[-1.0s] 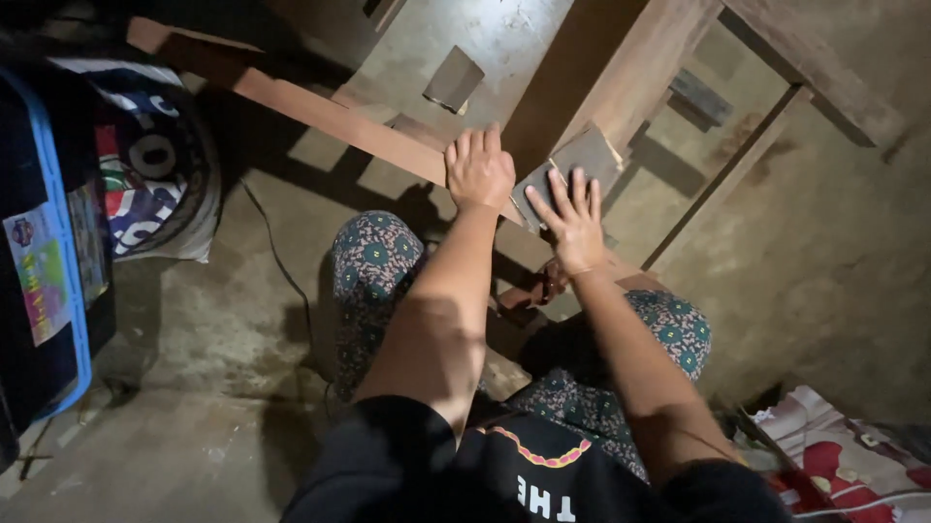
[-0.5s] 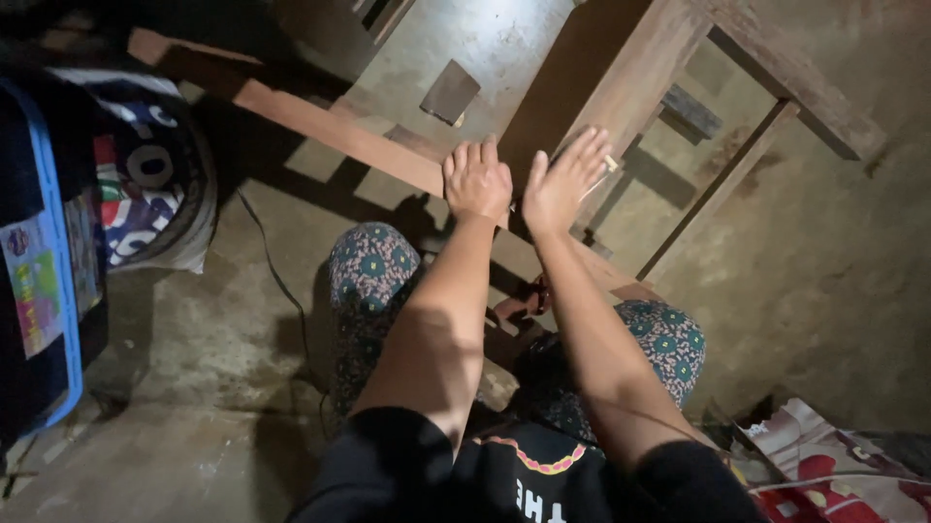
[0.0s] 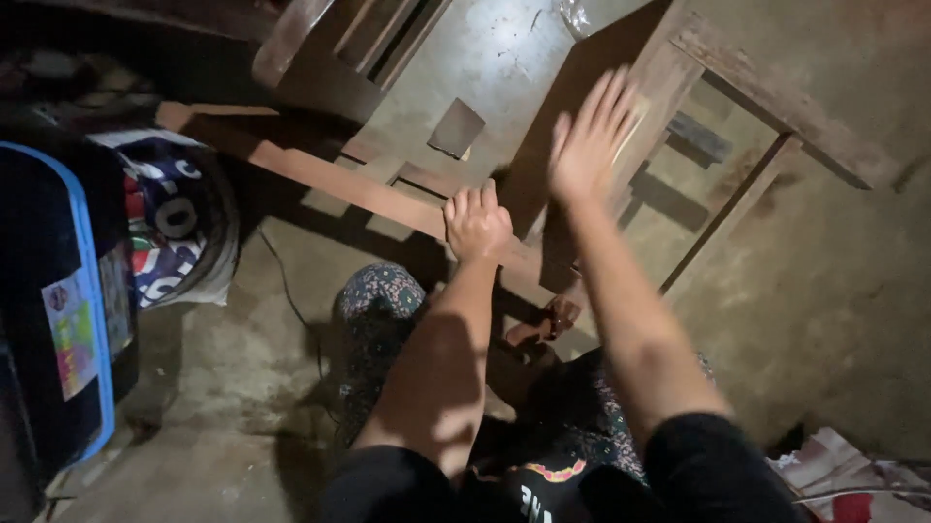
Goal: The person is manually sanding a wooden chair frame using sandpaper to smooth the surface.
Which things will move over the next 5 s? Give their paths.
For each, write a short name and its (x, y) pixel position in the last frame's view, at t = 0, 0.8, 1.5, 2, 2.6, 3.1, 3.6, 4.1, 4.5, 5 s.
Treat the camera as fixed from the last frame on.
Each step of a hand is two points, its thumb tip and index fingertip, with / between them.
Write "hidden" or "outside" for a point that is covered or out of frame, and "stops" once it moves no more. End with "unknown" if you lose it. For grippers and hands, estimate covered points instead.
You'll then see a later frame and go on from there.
folded gray sandpaper: (608, 123) (624, 103) (655, 73) (666, 54) (648, 87) (563, 217) (604, 149) (658, 79) (548, 259) (556, 291)
wooden chair frame: (573, 189) (575, 190) (570, 185) (572, 182) (575, 181) (573, 179) (580, 182) (578, 179) (568, 210) (560, 231)
left hand: (491, 206)/(489, 182) (493, 210)/(490, 187) (493, 209)/(492, 192) (494, 208)/(492, 191) (495, 208)/(492, 191) (496, 212)/(492, 198) (497, 209)/(496, 194) (503, 208)/(498, 193) (503, 232)/(501, 199) (509, 283)/(514, 236)
right hand: (566, 109)/(611, 74) (587, 87)/(630, 53) (614, 69)/(662, 22) (625, 55)/(674, 2) (610, 81)/(654, 34) (522, 226)/(544, 184) (561, 154)/(591, 110) (619, 71)/(663, 24) (507, 279)/(526, 235) (515, 331)/(543, 273)

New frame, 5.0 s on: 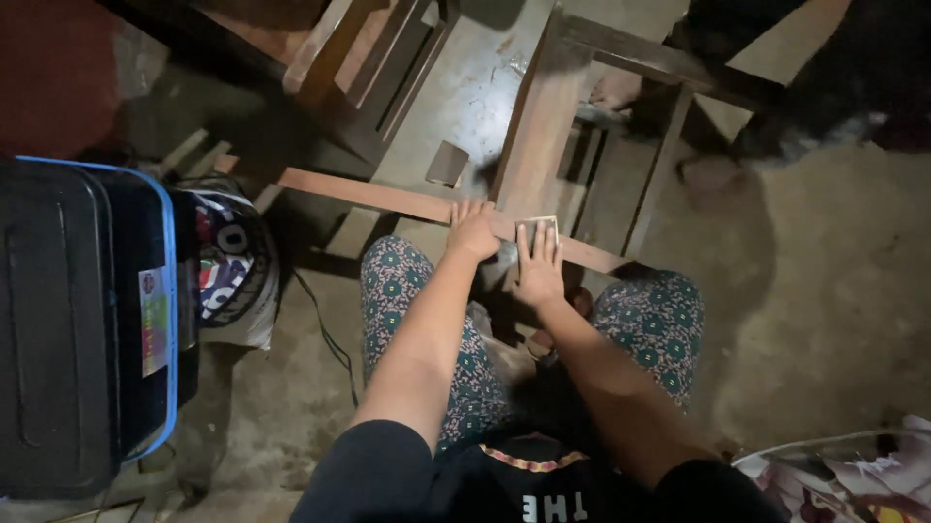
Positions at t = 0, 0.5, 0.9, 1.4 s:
right hand: (511, 286)/(521, 225) (512, 260)/(522, 201) (523, 243)/(526, 198) (521, 254)/(518, 220)

